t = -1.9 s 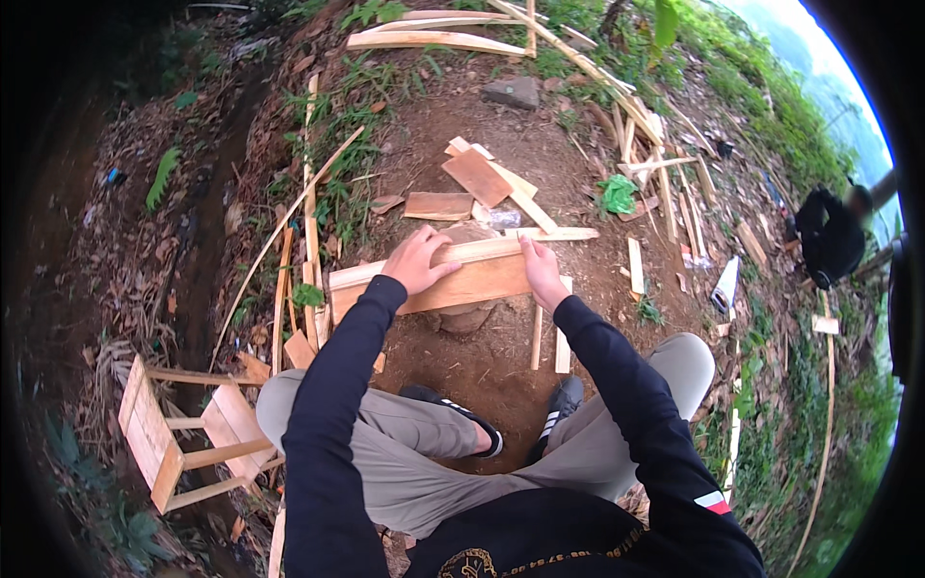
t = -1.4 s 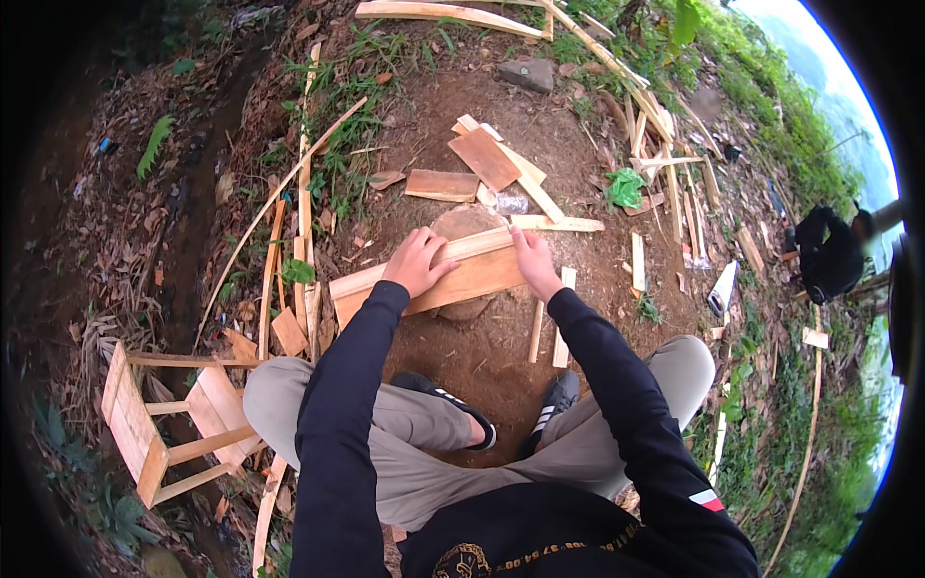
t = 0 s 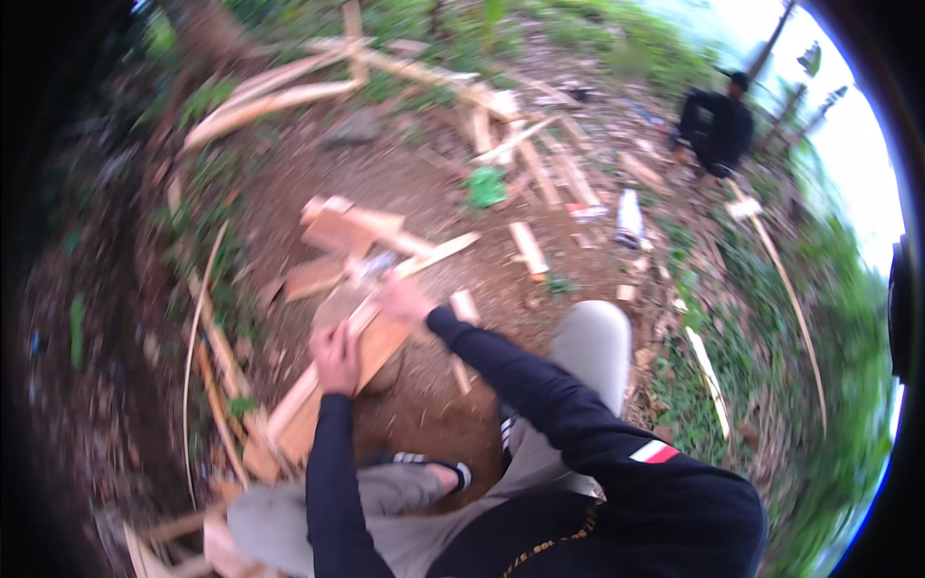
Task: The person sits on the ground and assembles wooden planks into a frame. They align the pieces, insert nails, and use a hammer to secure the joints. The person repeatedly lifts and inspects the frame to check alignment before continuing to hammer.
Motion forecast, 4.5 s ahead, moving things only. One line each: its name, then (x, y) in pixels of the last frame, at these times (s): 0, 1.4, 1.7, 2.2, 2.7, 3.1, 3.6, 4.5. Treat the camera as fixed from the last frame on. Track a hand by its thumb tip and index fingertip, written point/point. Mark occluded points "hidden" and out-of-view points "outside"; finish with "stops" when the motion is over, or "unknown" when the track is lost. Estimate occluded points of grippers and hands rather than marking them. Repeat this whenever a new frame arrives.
wide wooden plank with pale edge strip: (343, 370) (332, 384) (336, 377) (331, 387) (324, 371) (231, 321) (240, 349) (237, 355)
left hand: (354, 336)/(345, 321) (316, 401)/(295, 387) (234, 395)/(223, 395) (286, 438)/(267, 425) (266, 416)/(256, 409) (142, 417)/(109, 402) (161, 476)/(97, 485) (116, 510)/(102, 477)
right hand: (368, 299)/(387, 273) (368, 297)/(386, 296) (372, 293)/(390, 290) (372, 298)/(390, 295) (373, 287)/(389, 293) (410, 181)/(403, 183) (479, 168)/(462, 153) (462, 182)/(453, 162)

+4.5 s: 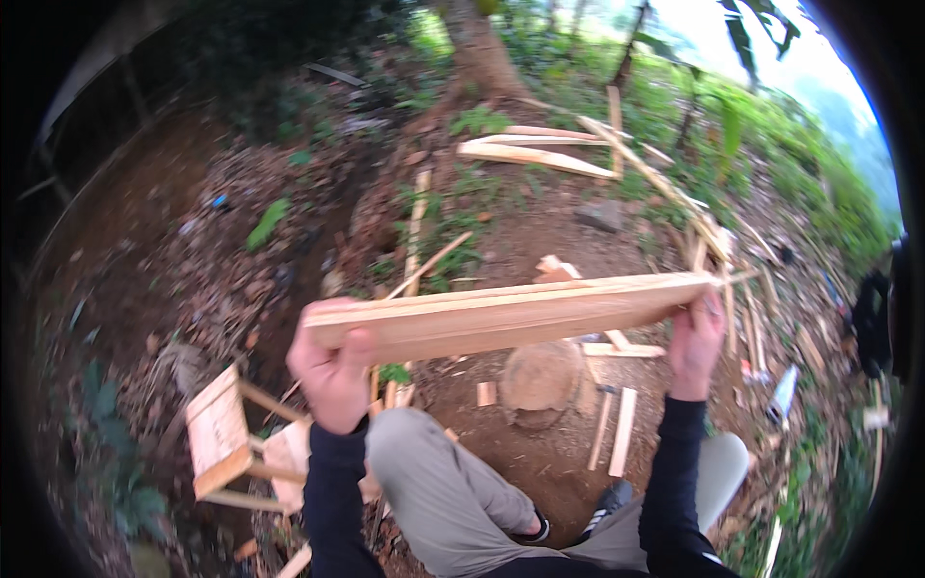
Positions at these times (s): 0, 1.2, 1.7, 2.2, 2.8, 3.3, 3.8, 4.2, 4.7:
wide wooden plank with pale edge strip: (528, 316) (534, 369) (505, 343) (504, 378) (496, 384) (509, 383) (495, 388) stops
left hand: (364, 331)/(350, 307) (356, 443)/(300, 417) (334, 372)/(311, 341) (428, 353)/(429, 351) (420, 374)/(410, 374) (454, 358)/(447, 343) (549, 338)/(543, 338) (552, 335)/(548, 332) (540, 371)/(537, 366)
right hand: (700, 296)/(698, 278) (727, 307)/(718, 280) (715, 306)/(713, 280) (587, 353)/(586, 359) (563, 354)/(580, 356) (575, 355)/(594, 365) (567, 358)/(583, 370) stops

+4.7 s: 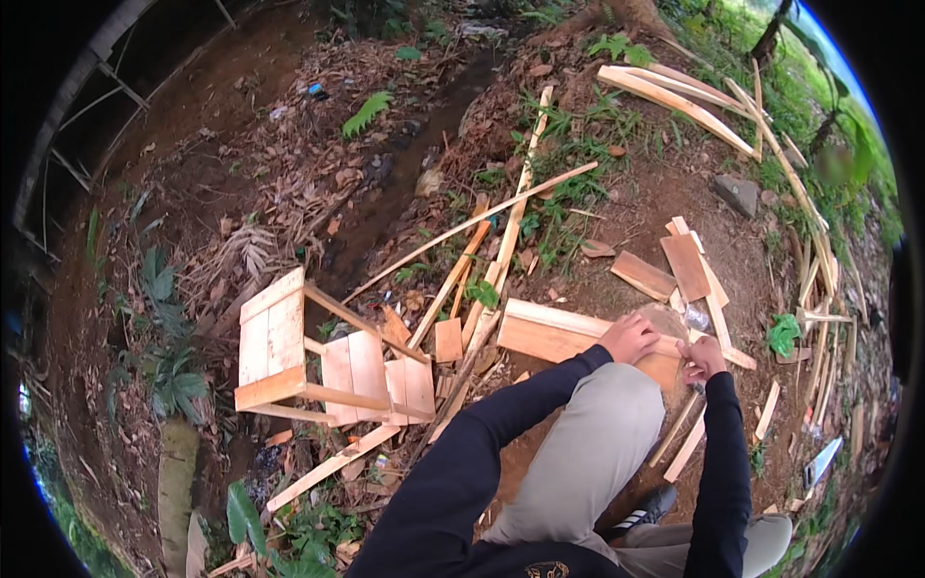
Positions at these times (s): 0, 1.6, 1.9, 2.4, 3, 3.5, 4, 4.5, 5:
hammer with wooden handle: (676, 423) (676, 423) (689, 410) (702, 409) (705, 367) (714, 352) (704, 365) (715, 344) (715, 344)
right hand: (682, 331)/(686, 357) (702, 351)/(694, 373) (676, 426)/(684, 436) (700, 415)/(685, 428) (707, 404)/(714, 416) (711, 395)/(719, 409) (708, 396)/(718, 409) (714, 389)/(722, 402) (716, 386)/(724, 400)

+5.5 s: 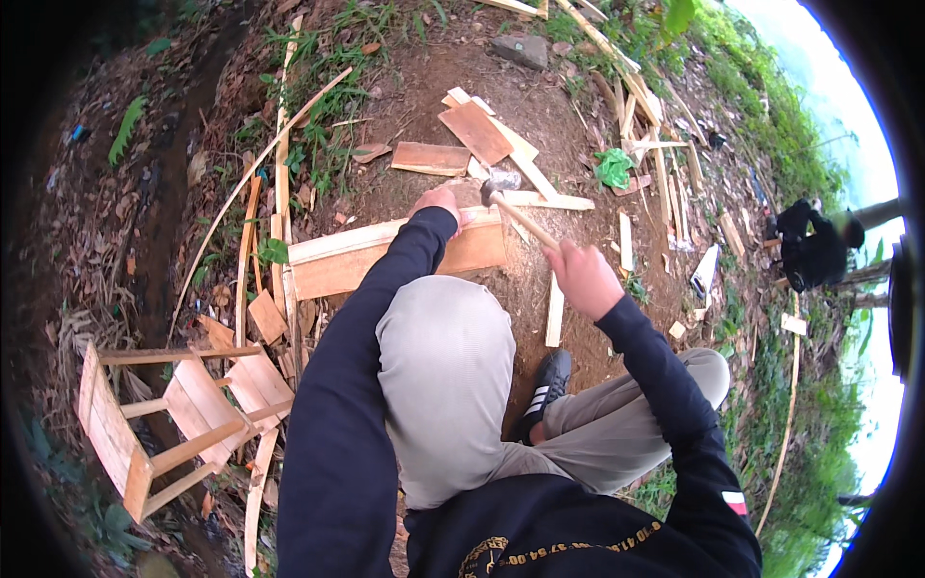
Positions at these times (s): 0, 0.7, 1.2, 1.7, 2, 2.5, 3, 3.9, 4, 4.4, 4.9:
wide wooden plank with pale edge strip: (396, 250) (396, 251) (395, 246) (395, 248) (398, 248) (397, 246) (400, 247) (396, 248) (395, 248) (387, 253) (344, 212)
hammer with wooden handle: (523, 220) (523, 221) (532, 192) (540, 178) (524, 218) (532, 186) (539, 181) (535, 217) (560, 217) (565, 214) (572, 205)
left hand: (468, 214)/(451, 225) (469, 211)/(452, 222) (468, 210)/(450, 222) (468, 213)/(451, 226) (471, 212)/(453, 224) (470, 211)/(451, 224) (472, 212)/(452, 224) (472, 209)/(447, 221) (469, 207)/(436, 209) (433, 199)/(398, 215) (373, 190)/(369, 207)
right hand: (551, 245)/(570, 258) (557, 244)/(572, 255) (556, 236)/(573, 244) (560, 229)/(570, 244) (554, 244)/(566, 253) (559, 231)/(572, 240) (554, 234)/(571, 240) (560, 249)/(572, 257) (569, 250)/(578, 263) stops

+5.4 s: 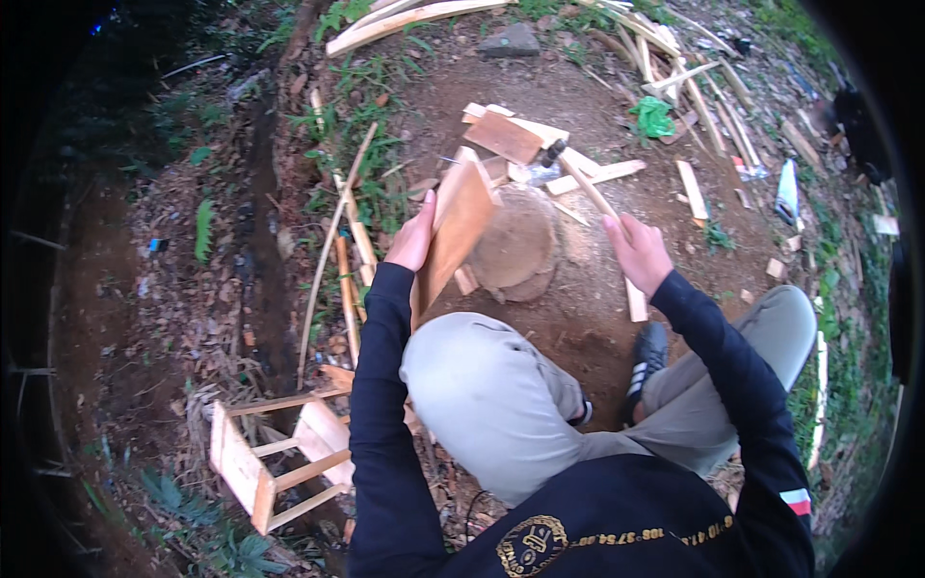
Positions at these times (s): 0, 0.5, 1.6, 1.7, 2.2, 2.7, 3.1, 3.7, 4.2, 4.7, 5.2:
wide wooden plank with pale edge strip: (454, 231) (497, 250) (485, 261) (487, 257) (485, 262) (486, 260) (486, 259) (486, 257) (484, 259) (478, 266) (472, 268)
hammer with wooden handle: (587, 185) (611, 193) (603, 189) (602, 191) (607, 207) (601, 211) (599, 186) (597, 195) (611, 205) (591, 199) (586, 197)
left hand: (425, 200)/(430, 232) (530, 212)/(502, 206) (567, 225)/(549, 206) (566, 224)/(548, 205) (560, 219)/(556, 202) (551, 213)/(546, 193) (551, 214)/(545, 201) (550, 213)/(546, 199) (568, 225)/(551, 202) (549, 224)/(534, 204) (536, 213)/(530, 204)
right hand: (607, 219)/(620, 237) (622, 220)/(634, 242) (590, 230)/(600, 229) (587, 233)/(597, 231) (631, 238)/(650, 245) (628, 238)/(645, 241) (625, 224)/(644, 230) (623, 228)/(643, 237) (631, 235)/(646, 242) (571, 247)/(583, 242) (568, 246)/(579, 239)

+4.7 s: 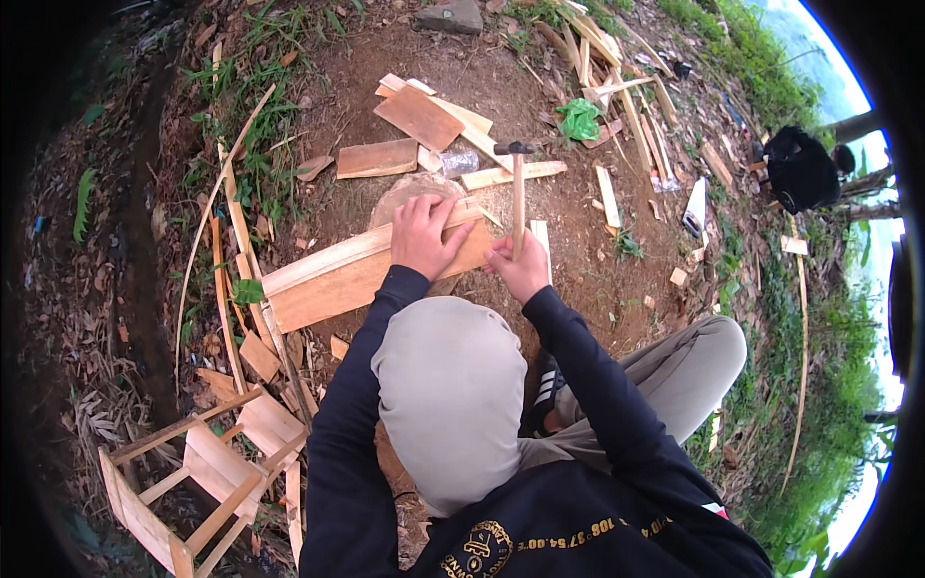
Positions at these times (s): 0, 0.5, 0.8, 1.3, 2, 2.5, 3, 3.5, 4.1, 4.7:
hammer with wooden handle: (519, 202) (514, 199) (530, 202) (507, 198) (508, 168) (501, 205) (505, 165) (509, 120) (510, 129) (505, 135)
left hand: (471, 226)/(455, 202) (457, 213)/(451, 201) stops
right hand: (488, 252)/(503, 248) (485, 250)/(498, 244) (518, 243)/(533, 249) (542, 228)/(563, 229) (544, 207)/(565, 216) (539, 212)/(556, 221) (550, 198)/(560, 202) (540, 188)/(556, 192) (538, 169)/(558, 181) (536, 151)/(566, 177)

